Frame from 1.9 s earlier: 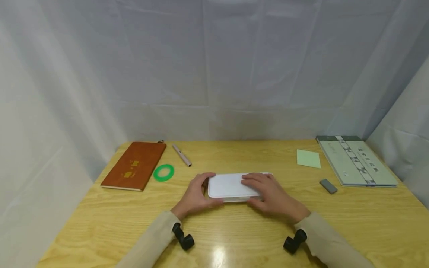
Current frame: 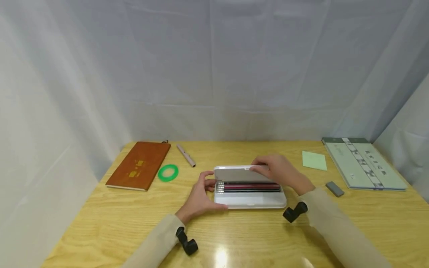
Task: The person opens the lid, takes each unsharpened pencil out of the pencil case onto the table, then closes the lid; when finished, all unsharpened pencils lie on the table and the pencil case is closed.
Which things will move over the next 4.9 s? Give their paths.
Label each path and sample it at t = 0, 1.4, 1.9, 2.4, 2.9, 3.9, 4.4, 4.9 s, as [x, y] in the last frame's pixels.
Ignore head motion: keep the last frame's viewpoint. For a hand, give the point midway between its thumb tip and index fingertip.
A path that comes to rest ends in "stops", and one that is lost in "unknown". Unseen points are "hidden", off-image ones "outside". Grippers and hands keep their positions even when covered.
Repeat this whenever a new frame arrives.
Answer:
red pencil: hidden hidden hidden [247, 185] [256, 184] [311, 195] [307, 195] [307, 196]
left hand: [216, 186] [216, 187] [215, 187] [215, 187] [216, 188] [205, 189] [202, 190] [202, 190]
right hand: [245, 168] [242, 177] [237, 187] [237, 187] [246, 184] [297, 192] [291, 192] [247, 187]

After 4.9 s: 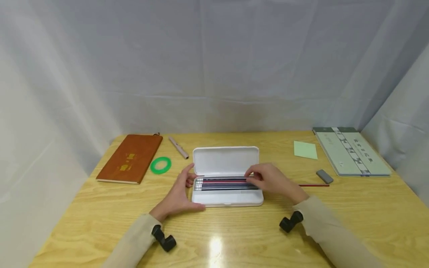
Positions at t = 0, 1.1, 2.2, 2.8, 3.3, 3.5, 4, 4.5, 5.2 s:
dark blue pencil: hidden [228, 180] [296, 182] [299, 188] stops
right hand: [240, 178] [223, 181] [285, 182] [288, 186] [243, 179] [230, 180] [226, 180] stops

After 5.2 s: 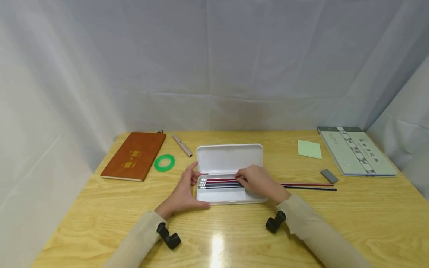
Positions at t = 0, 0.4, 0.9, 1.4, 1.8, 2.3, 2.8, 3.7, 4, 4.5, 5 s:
dark blue pencil: hidden hidden [231, 184] [239, 180] [292, 188] [304, 190] stops
red pencil: hidden hidden hidden hidden hidden hidden hidden [232, 181] [232, 181] [231, 181] [269, 183]
right hand: [230, 178] [231, 179] [229, 183] [243, 179] [287, 186] [300, 189] [266, 180] [234, 181] [234, 181] [233, 179] [269, 181]

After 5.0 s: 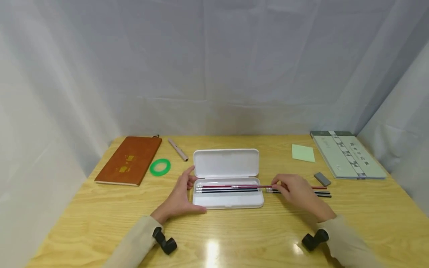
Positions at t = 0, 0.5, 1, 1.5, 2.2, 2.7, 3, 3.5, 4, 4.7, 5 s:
red pencil: [264, 186] [298, 193] stops
red pencil: [227, 186] [227, 186] [227, 186] [227, 186] [229, 185] [253, 181] [287, 187] [299, 198] stops
right hand: [264, 184] [298, 192] [298, 193] [259, 183] [235, 185] [260, 181] [291, 188] [303, 196] [274, 186] [232, 185] [233, 186]

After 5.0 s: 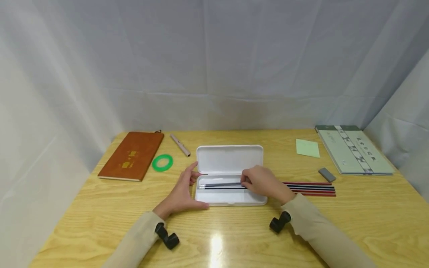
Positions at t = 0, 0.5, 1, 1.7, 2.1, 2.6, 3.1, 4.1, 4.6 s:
purple pencil: [231, 184] [258, 181] [304, 195] stops
dark blue pencil: [231, 188] [231, 188] [231, 188] [231, 188] [231, 188] [231, 187] [234, 182] [304, 200] [304, 198]
right hand: [236, 182] [264, 180] [309, 196] [298, 185] [255, 178] [239, 184] [241, 180] [309, 199] [287, 184]

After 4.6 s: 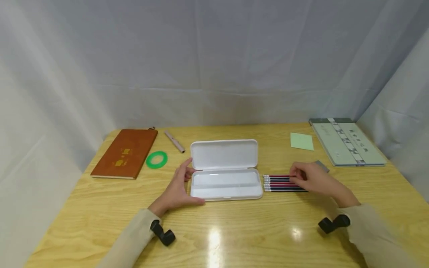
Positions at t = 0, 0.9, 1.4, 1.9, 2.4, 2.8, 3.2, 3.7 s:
white pencil case: [226, 172] [226, 172] [226, 172] [226, 172] [226, 172] [226, 172] [226, 173] [225, 183]
pale green pencil: [226, 184] [226, 184] [243, 180] [306, 197] [298, 194] stops
right hand: [281, 178] [227, 184] [244, 180] [304, 196] [297, 194] [287, 179] [252, 143] [248, 168]

